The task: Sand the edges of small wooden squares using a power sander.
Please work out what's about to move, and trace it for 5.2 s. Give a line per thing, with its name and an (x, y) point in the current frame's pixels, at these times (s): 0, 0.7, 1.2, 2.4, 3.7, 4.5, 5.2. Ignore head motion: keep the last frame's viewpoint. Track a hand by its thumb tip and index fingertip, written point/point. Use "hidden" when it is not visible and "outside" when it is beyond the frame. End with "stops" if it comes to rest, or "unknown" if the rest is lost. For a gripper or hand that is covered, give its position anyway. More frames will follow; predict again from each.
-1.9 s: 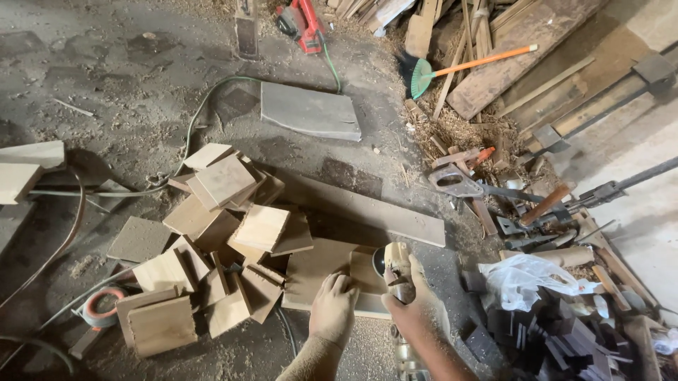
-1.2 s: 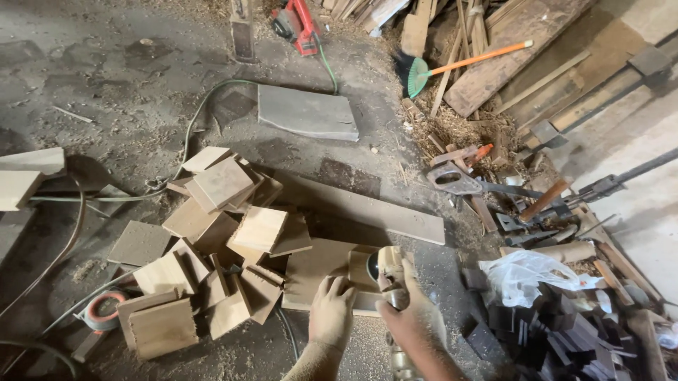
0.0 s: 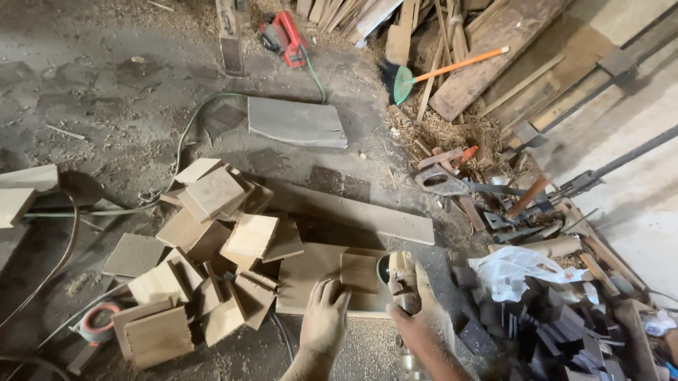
handheld power sander: (402, 280) (425, 281) (413, 279) (374, 275) (363, 264) (442, 292) (453, 288)
small wooden square: (359, 273) (360, 282) (367, 281) (358, 277) (353, 283) (377, 279) (386, 276)
left hand: (347, 303)/(347, 294) (372, 301)/(354, 269) (384, 317)/(357, 283) (368, 336)/(360, 297) (361, 332)/(360, 298) (374, 296)/(365, 259) (383, 296)/(385, 292)
right hand: (391, 310)/(422, 260) (410, 305)/(444, 267) (401, 306)/(435, 263) (369, 300)/(396, 254) (357, 290)/(381, 247) (426, 316)/(460, 279) (435, 309)/(468, 272)

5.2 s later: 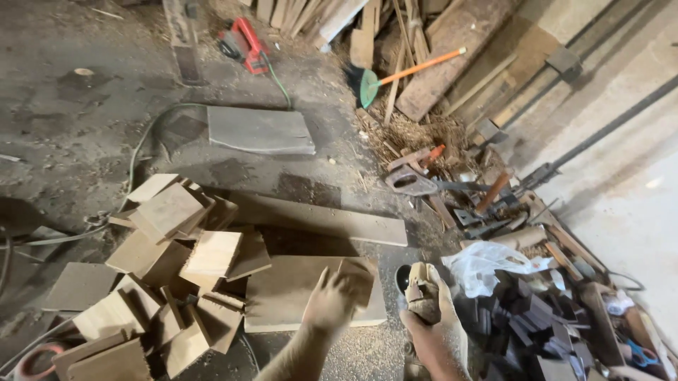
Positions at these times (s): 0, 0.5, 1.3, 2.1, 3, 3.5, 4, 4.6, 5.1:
handheld power sander: (422, 291) (383, 283) (351, 268) (355, 280) (352, 281) (365, 275) (408, 292) (422, 288) (406, 287)
small wooden square: (357, 283) (351, 285) (342, 283) (343, 285) (341, 286) (346, 281) (356, 284) (346, 285) (347, 287)
left hand: (355, 303)/(357, 299) (361, 340)/(349, 302) (358, 339)/(348, 299) (359, 347)/(350, 308) (356, 351)/(345, 306) (358, 345)/(345, 304) (351, 312)/(349, 287) (356, 313)/(350, 264) (369, 318)/(339, 299)
right hand: (405, 314)/(436, 273) (373, 309)/(403, 268) (343, 296)/(365, 249) (348, 305)/(375, 260) (344, 311)/(368, 257) (358, 302)/(382, 257) (399, 320)/(427, 267) (408, 315)/(435, 269) (393, 314)/(422, 275)

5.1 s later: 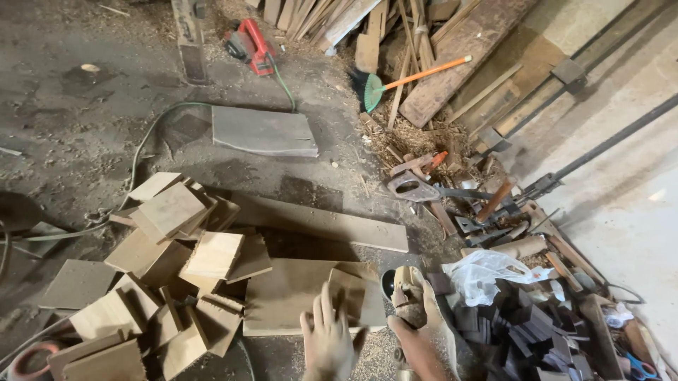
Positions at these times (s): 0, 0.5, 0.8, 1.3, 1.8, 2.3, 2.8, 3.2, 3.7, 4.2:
handheld power sander: (408, 295) (379, 285) (372, 283) (344, 277) (361, 282) (372, 287) (350, 286) (368, 285) (359, 279) (366, 293)
left hand: (369, 325)/(338, 305) (359, 351)/(343, 307) (360, 355)/(342, 306) (352, 352)/(344, 311) (355, 354)/(341, 309) (352, 356)/(340, 310) (351, 360)/(342, 315) (352, 361)/(340, 312) (353, 359)/(339, 310) (353, 365)/(343, 313)
right hand: (394, 323)/(424, 284) (368, 314)/(395, 275) (363, 313)/(390, 268) (338, 309)/(362, 258) (355, 309)/(382, 264) (365, 318)/(391, 271) (343, 314)/(370, 262) (359, 306)/(388, 267) (351, 304)/(378, 260) (358, 320)/(387, 274)

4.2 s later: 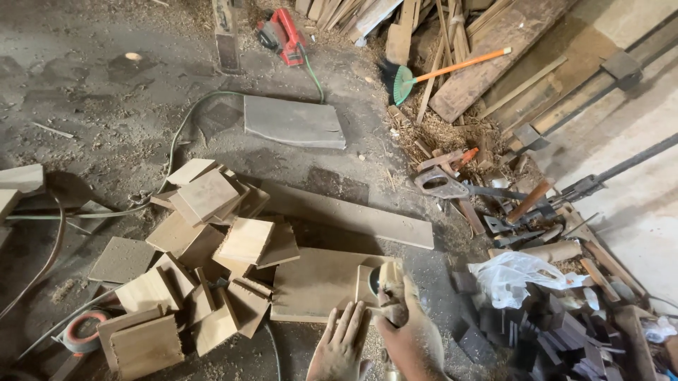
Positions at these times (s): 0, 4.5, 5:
handheld power sander: (391, 291) hidden (429, 276)
pale wooden square: (246, 240) (286, 189) (345, 286)
left hand: (373, 362)/(366, 310) (300, 205)/(292, 188) (343, 293)/(343, 282)

